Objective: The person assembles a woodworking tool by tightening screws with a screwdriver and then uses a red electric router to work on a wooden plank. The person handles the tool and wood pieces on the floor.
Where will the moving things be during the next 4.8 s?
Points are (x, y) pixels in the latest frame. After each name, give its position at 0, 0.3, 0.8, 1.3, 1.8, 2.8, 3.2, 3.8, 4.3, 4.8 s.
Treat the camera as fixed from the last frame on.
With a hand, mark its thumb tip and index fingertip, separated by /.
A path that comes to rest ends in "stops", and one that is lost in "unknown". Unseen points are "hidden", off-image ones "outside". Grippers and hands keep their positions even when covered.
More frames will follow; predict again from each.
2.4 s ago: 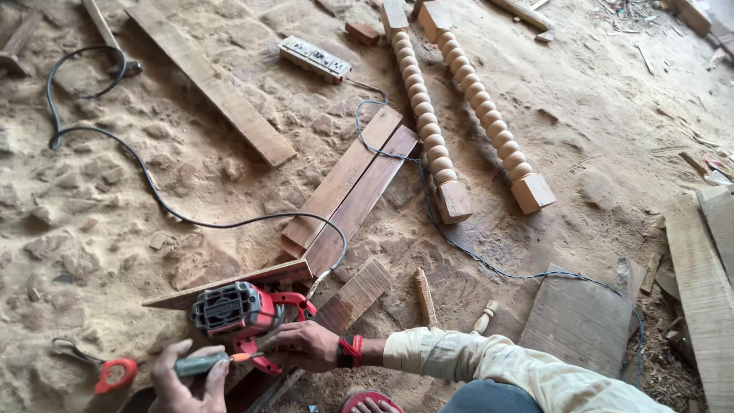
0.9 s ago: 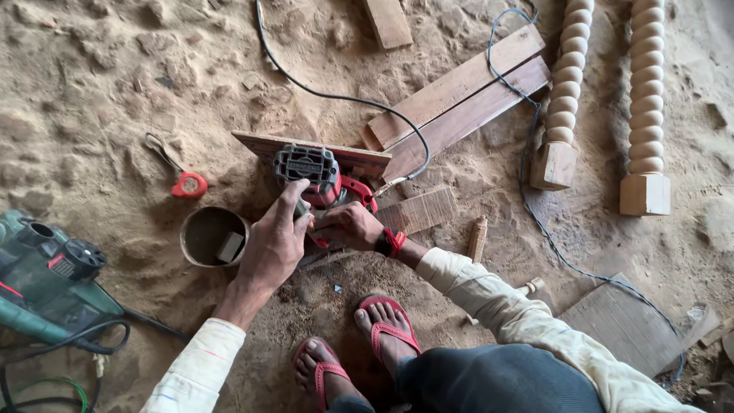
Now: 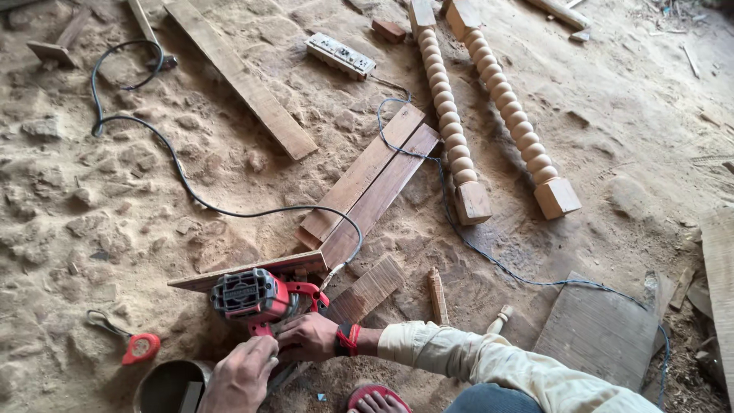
left hand: (276, 359)/(271, 348) (268, 360)/(265, 347) (296, 361)/(274, 312) (297, 325)/(276, 295) (297, 326)/(280, 294) (286, 329)/(262, 292) (288, 330)/(260, 290) (294, 336)/(261, 299) stops
right hand: (283, 361)/(278, 350) (280, 357)/(275, 346) (263, 385)/(245, 353) (249, 405)/(235, 367) (246, 404)/(232, 363) (248, 400)/(232, 354) (249, 396)/(233, 348) (256, 399)/(232, 350) (258, 398)/(233, 353) (260, 400)/(236, 361)

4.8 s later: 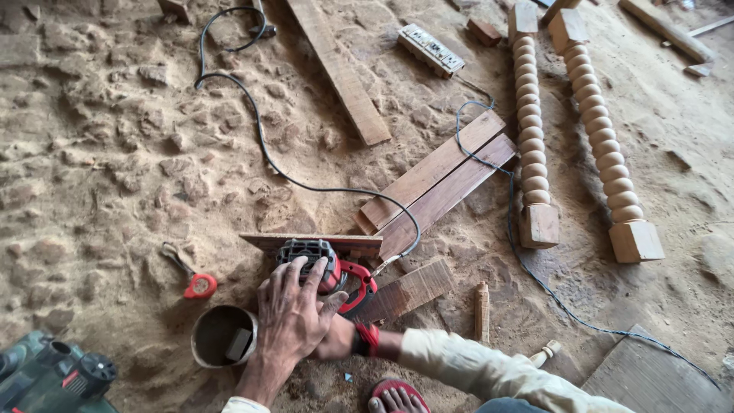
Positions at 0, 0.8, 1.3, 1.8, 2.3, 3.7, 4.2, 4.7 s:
red electric saw with attached plywood base: (317, 265) (302, 257) stops
left hand: (343, 299)/(319, 260) (287, 320)/(298, 299) (310, 295)/(282, 305) (305, 301)/(296, 305) (304, 306)/(302, 294) (314, 301)/(289, 309) (318, 309)/(288, 319) (315, 309)/(296, 302)
right hand: (297, 353)/(283, 312) (307, 330)/(292, 309) (303, 321)/(297, 300) (313, 313)/(309, 299) (313, 315)/(308, 302) (313, 316)/(308, 308) (314, 323)/(310, 311) (315, 323)/(307, 308)

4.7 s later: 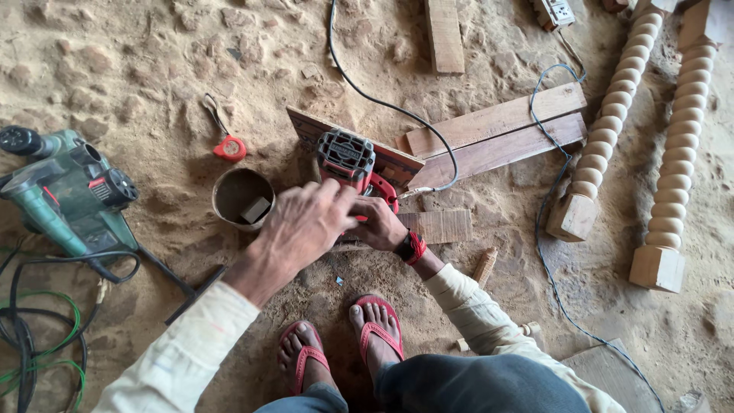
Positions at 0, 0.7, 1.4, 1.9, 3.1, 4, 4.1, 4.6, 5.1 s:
left hand: (356, 211)/(339, 199) (342, 213)/(313, 212) (346, 218)/(320, 208) (349, 221)/(331, 200) (340, 222)/(345, 208) (342, 228)/(351, 206) (339, 221)/(353, 203) (342, 229)/(338, 207) (355, 223)/(341, 203)

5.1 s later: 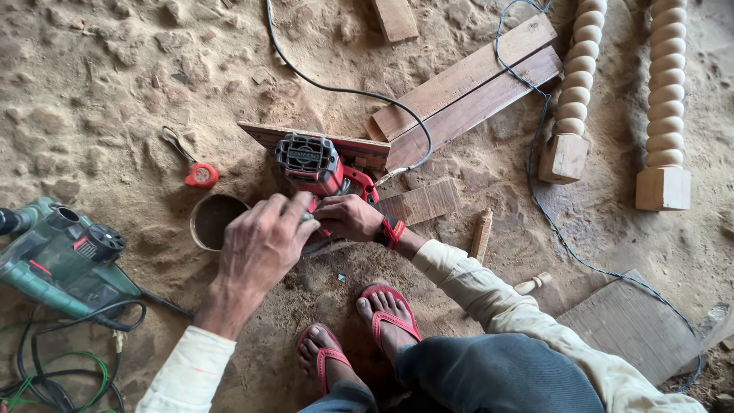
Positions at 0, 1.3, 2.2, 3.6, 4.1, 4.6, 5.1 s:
green-handled screwdriver: (309, 215) (364, 185) (370, 193) hidden hidden hidden (382, 179)
left hand: (319, 224)/(300, 206) (360, 177)/(368, 159) (374, 189)/(370, 170) (386, 191)/(362, 182) (391, 190)/(356, 190) (385, 192)/(381, 173) (399, 188)/(358, 183)
right hand: (321, 228)/(320, 220) (372, 199)/(371, 190) (377, 199)/(371, 187) (368, 200)/(365, 186) (379, 199)/(371, 177) (382, 200)/(370, 184) (382, 194)/(376, 173)

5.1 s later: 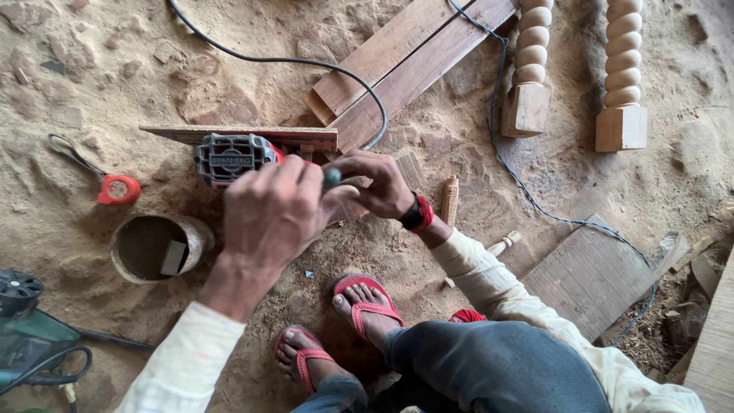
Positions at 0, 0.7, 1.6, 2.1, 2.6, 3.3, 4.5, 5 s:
green-handled screwdriver: (331, 179) (371, 133) (313, 143) hidden hidden hidden hidden hidden
left hand: (352, 192)/(304, 189) (262, 200)/(232, 155) (265, 203)/(238, 158) (287, 169)/(298, 137) (307, 156)/(289, 138) (306, 163)/(296, 145) (297, 158)/(297, 140) (302, 139)/(297, 137)
right hand: (335, 195)/(325, 170) (386, 136)/(382, 108) (311, 155)/(306, 126) (312, 167)/(299, 148) (293, 197)/(290, 144) (292, 176)/(288, 170) (297, 180)/(298, 164) (303, 176)/(294, 150)

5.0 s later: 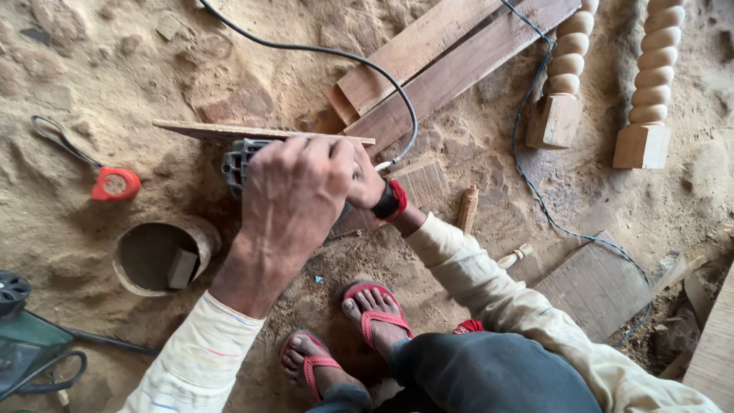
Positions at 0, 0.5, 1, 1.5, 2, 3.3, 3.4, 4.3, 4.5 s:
red electric saw with attached plywood base: (262, 164) (262, 164) (262, 164) (262, 164) (262, 164) (292, 129) (294, 128) (316, 123) (316, 123)
left hand: (338, 152)/(331, 148) (400, 133)/(368, 78) (424, 136)/(396, 64) (423, 120)/(397, 50) (417, 126)/(381, 55) (402, 125)/(361, 116) (402, 117)/(359, 100) (342, 161)/(357, 125) (342, 156)/(352, 118)
right hand: (324, 180)/(315, 149) (317, 205)/(317, 149) (296, 206)/(294, 169) (304, 213)/(302, 180) (323, 201)/(312, 165) (325, 222)/(313, 216) (329, 214)/(319, 207) (306, 147)/(323, 137) (325, 140)/(343, 126)

